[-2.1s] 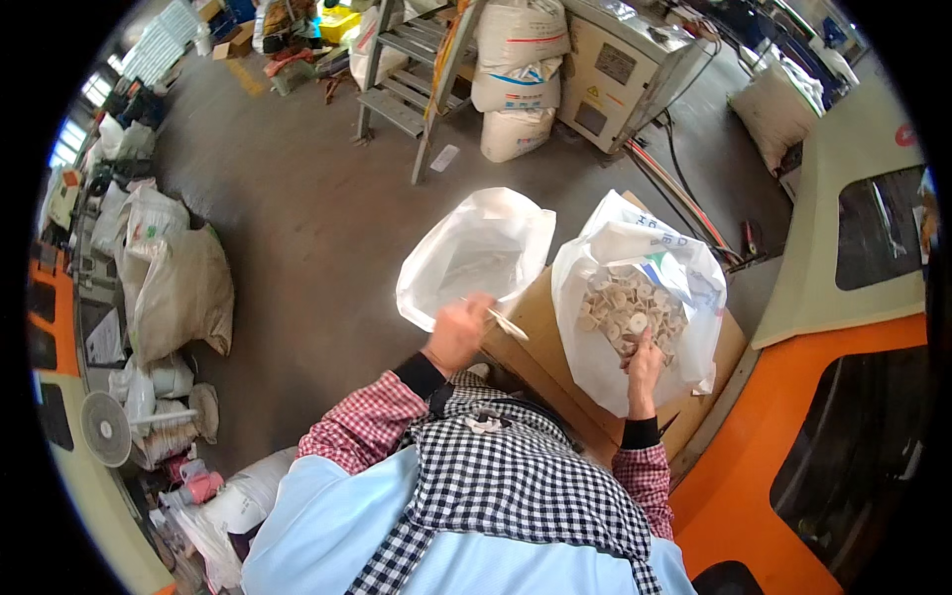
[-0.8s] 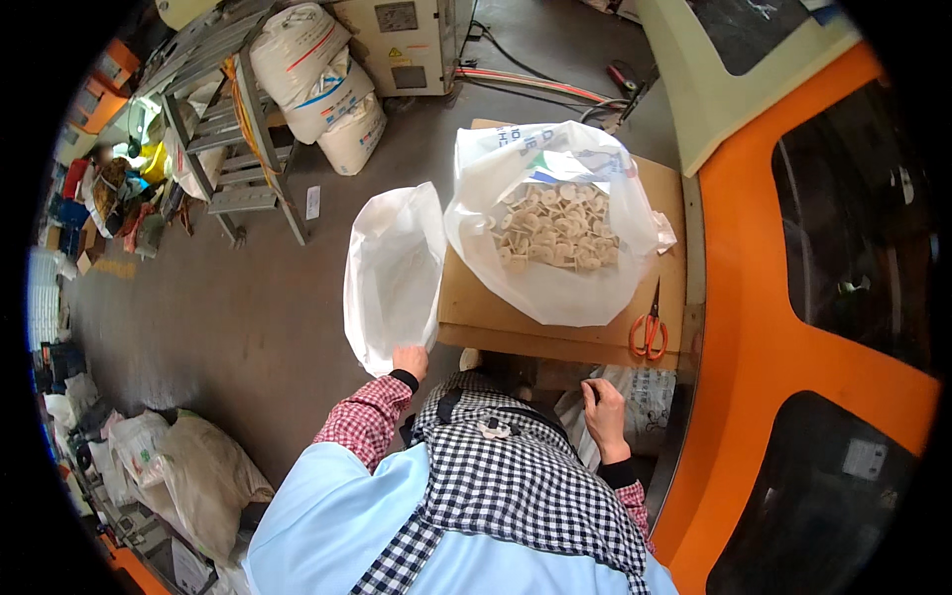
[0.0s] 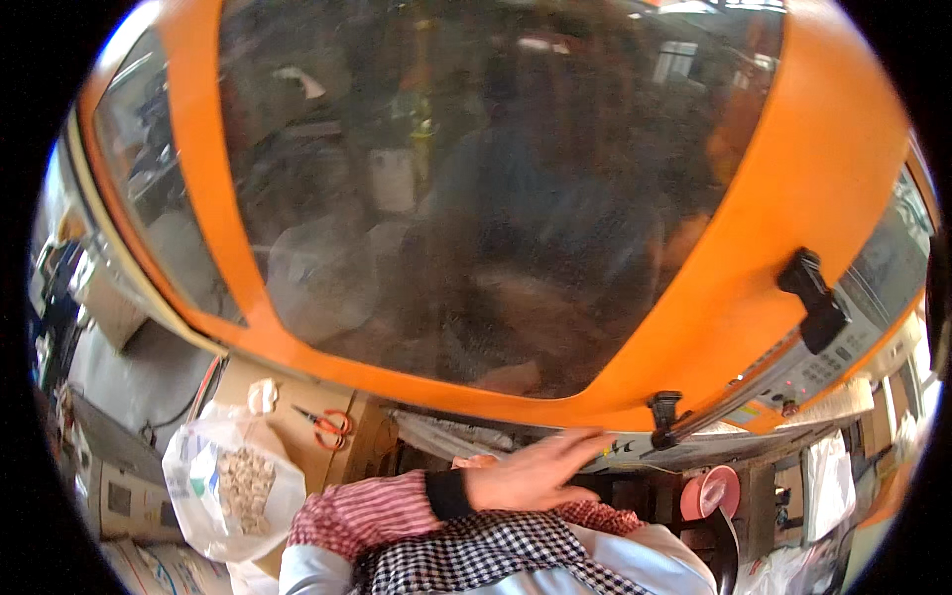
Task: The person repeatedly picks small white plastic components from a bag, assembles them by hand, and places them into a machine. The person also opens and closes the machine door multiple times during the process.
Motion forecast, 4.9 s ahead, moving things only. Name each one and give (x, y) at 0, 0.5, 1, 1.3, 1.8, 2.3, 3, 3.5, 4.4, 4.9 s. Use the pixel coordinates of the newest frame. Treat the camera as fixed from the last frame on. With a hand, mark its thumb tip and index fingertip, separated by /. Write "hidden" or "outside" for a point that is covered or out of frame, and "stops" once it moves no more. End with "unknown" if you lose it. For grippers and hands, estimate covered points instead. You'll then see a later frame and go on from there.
orange sliding machine door with windows: (491, 208) (517, 171) (476, 171) (330, 177) (236, 235) (217, 186) stops
handful of small metal inserts: hidden hidden hidden hidden hidden (531, 354) (512, 353) (505, 363) (436, 405) (430, 403)
left hand: (591, 497)/(612, 436) (692, 435)/(687, 405) (514, 429)/(518, 424) (395, 388)/(392, 383) (286, 344)/(287, 354) (434, 373)/(432, 366) (504, 334)/(516, 341) (500, 358)/(510, 355) (428, 399)/(434, 399) (423, 394)/(431, 395)
right hand: (452, 483)/(453, 475) (481, 464)/(483, 455) (473, 456)/(479, 451) (488, 418)/(495, 418) (529, 364)/(526, 354) (535, 356)/(533, 349) (528, 346)/(523, 340) (533, 369)/(527, 356) (444, 399)/(447, 394) (437, 395)/(439, 389)

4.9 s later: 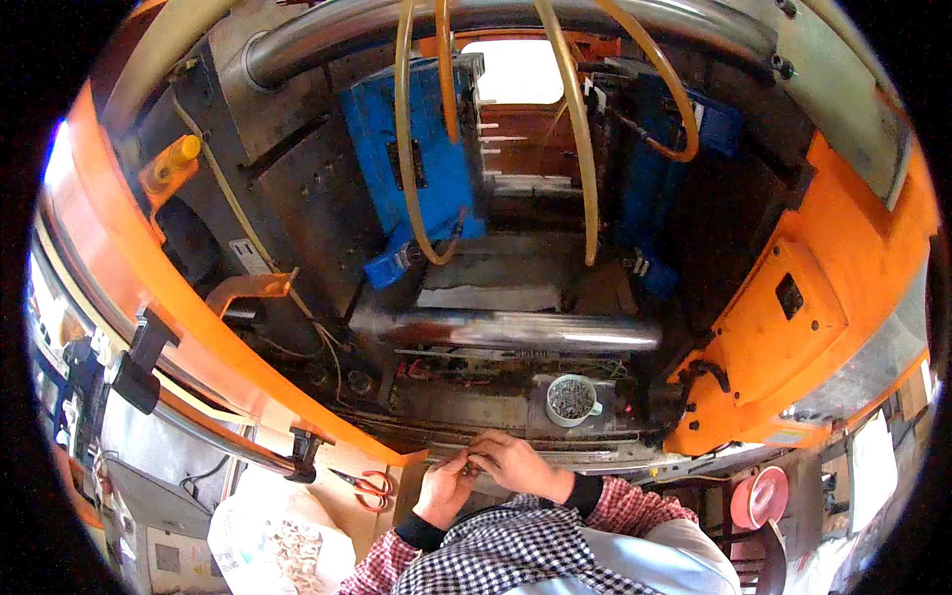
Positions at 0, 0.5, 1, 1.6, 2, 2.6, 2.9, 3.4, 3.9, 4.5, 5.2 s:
white plastic sprue with round parts: (489, 152) (477, 146) (497, 145) (304, 568) (313, 569) hidden hidden hidden hidden hidden hidden
handful of small metal inserts: (470, 467) (456, 478) (430, 505) (399, 535) (381, 552) (464, 436) (452, 436) (454, 428) (455, 420) (463, 369) hidden
left hand: (462, 457)/(470, 457) (455, 462)/(467, 466) (454, 486)/(465, 499) (399, 566)/(412, 568) (378, 543)/(390, 548) (463, 425)/(477, 423) (450, 425)/(460, 416) (454, 416)/(464, 409) (448, 400)/(463, 405) (450, 348)/(471, 364) (436, 394)/(456, 404)
right hand: (477, 460)/(478, 453) (494, 155)/(490, 157) (531, 140)/(529, 143) (330, 550)/(324, 543) (387, 545)/(382, 538) (494, 208)/(495, 208) (476, 177)/(481, 178) (476, 176)/(481, 175) (482, 189)/(480, 179) (471, 359)/(470, 353) (479, 158)/(479, 155)

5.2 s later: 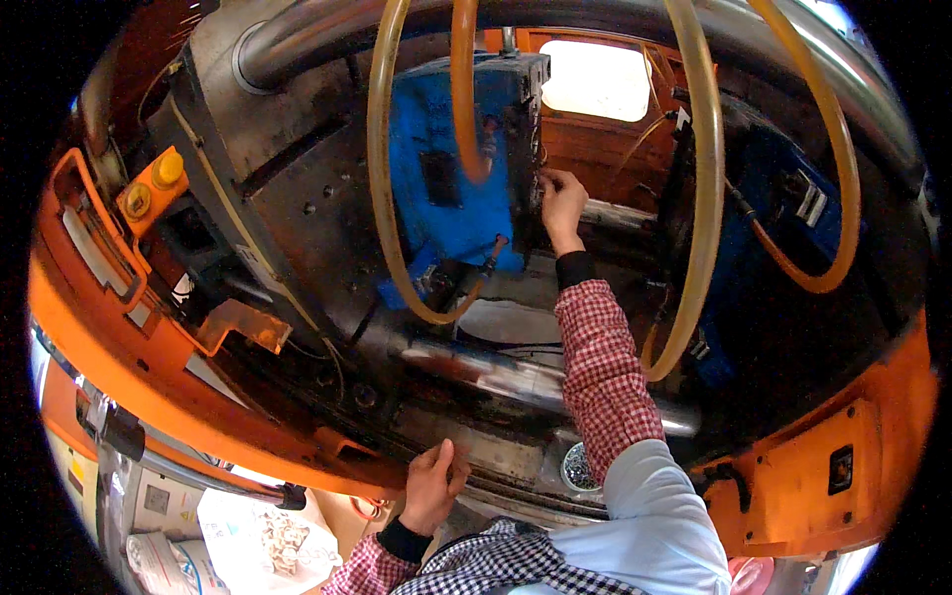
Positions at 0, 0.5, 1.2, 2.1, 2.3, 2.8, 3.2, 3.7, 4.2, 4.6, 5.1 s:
handful of small metal inserts: hidden hidden (474, 431) (453, 466) (451, 466) (450, 460) (449, 455) hidden hidden hidden hidden
left hand: (448, 441)/(468, 453) (441, 445)/(457, 454) (467, 414)/(481, 438) (450, 453)/(464, 445) (449, 452)/(463, 444) (442, 459)/(454, 452) (443, 429)/(458, 444) (440, 420)/(472, 427) (437, 455)/(463, 465) (443, 454)/(467, 461) (462, 454)/(484, 466)
right hand: (550, 177)/(550, 173) (541, 184)/(559, 159) (483, 431)/(480, 418) (541, 145)/(546, 141) (540, 145)/(546, 140) (539, 167)/(539, 145) (467, 404)/(467, 395) (503, 353)/(501, 344) (541, 116)/(547, 115) (540, 127)/(542, 114) (558, 174)/(549, 142)

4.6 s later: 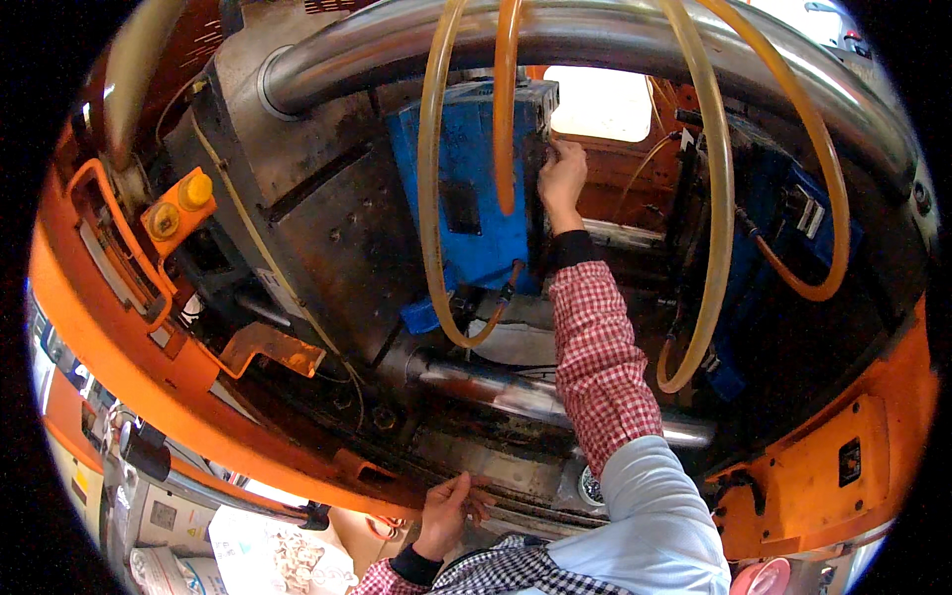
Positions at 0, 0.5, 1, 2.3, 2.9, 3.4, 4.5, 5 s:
orange sliding machine door with windows: (178, 414) (178, 414) (178, 414) (174, 305) (627, 512) (474, 455) (292, 455) (292, 455)
white plastic sprue with round parts: hidden hidden hidden hidden hidden (329, 572) (303, 594) outside
left hand: (463, 475)/(487, 482) (482, 475)/(503, 486) (460, 498)/(475, 502) (379, 546)/(377, 533) outside/(692, 594) outside/(770, 591) outside outside
right hand: (550, 155)/(551, 142) (568, 200)/(558, 169) (564, 219)/(555, 190) (509, 565)/(523, 568) (509, 575)/(517, 568) (528, 577)/(531, 569) (296, 580)/(296, 580) outside

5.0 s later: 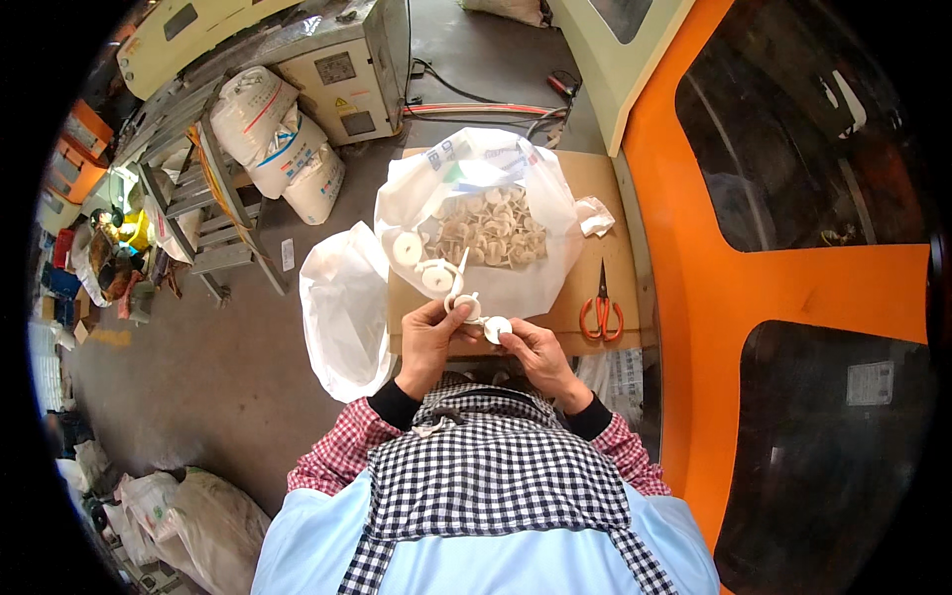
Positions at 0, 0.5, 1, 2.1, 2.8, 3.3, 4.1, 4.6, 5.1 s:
white plastic sprue with round parts: (449, 290) (460, 295) (498, 332) (447, 265) (471, 262) (478, 281) (459, 283) (491, 329) (443, 291)
white plastic disc with stem: hidden hidden hidden hidden (478, 233) (489, 258) (467, 277) (483, 272) hidden
left hand: (464, 306)/(471, 301) (470, 318)/(471, 307) (466, 311)/(475, 290) (450, 284)/(457, 289) (454, 284)/(453, 279) (455, 297)/(455, 289) (439, 282)/(462, 285) (468, 332)/(479, 316) (441, 297)/(451, 301)
right hand: (501, 337)/(493, 331) (495, 303)/(502, 314) (479, 287)/(474, 301) (475, 295)/(473, 280) (497, 221)/(484, 209) (492, 257)/(479, 254) (465, 291)/(472, 257) (485, 260)/(487, 279) (467, 297)/(463, 295)

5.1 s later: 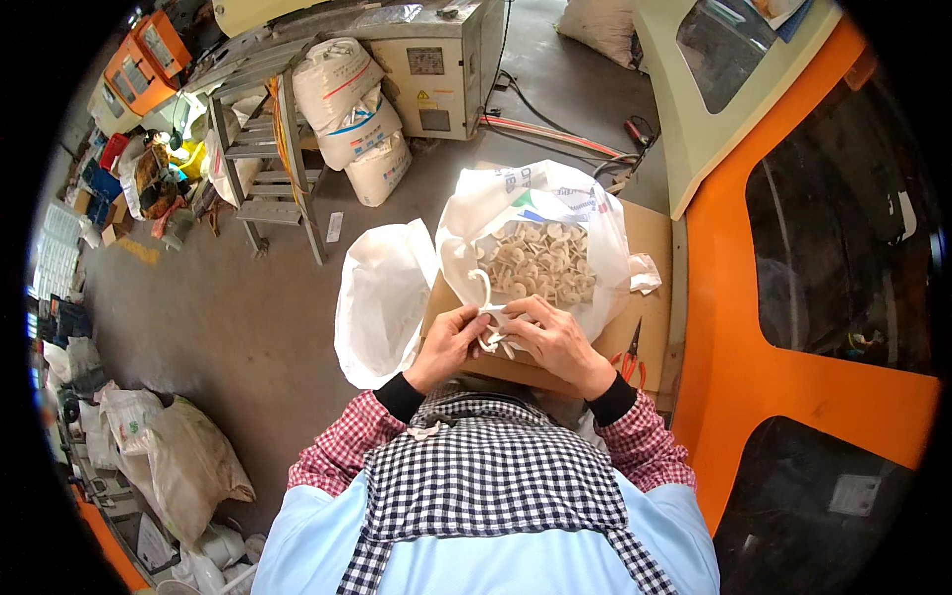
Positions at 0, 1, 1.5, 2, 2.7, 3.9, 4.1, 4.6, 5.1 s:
orange sliding machine door with windows: (811, 387) (811, 387) (811, 387) (811, 387) hidden (875, 431) (876, 373) (855, 444) (855, 444)
white plastic sprue with round parts: (489, 312) (401, 345) hidden hidden hidden hidden hidden hidden hidden
left hand: (488, 317)/(495, 324) (394, 366)/(396, 358) (394, 343)/(389, 336) (483, 413)/(491, 397) outside (746, 489)/(742, 482) (766, 436)/(759, 433) (732, 501)/(761, 480) (708, 540)/(695, 552)
right hand: (515, 326)/(511, 323) (559, 272)/(557, 282) (532, 334)/(535, 337) (558, 430)/(561, 425) (571, 538)/(588, 536) (666, 567)/(670, 566) (671, 562)/(677, 555) (665, 550)/(671, 547) (690, 561)/(696, 558)

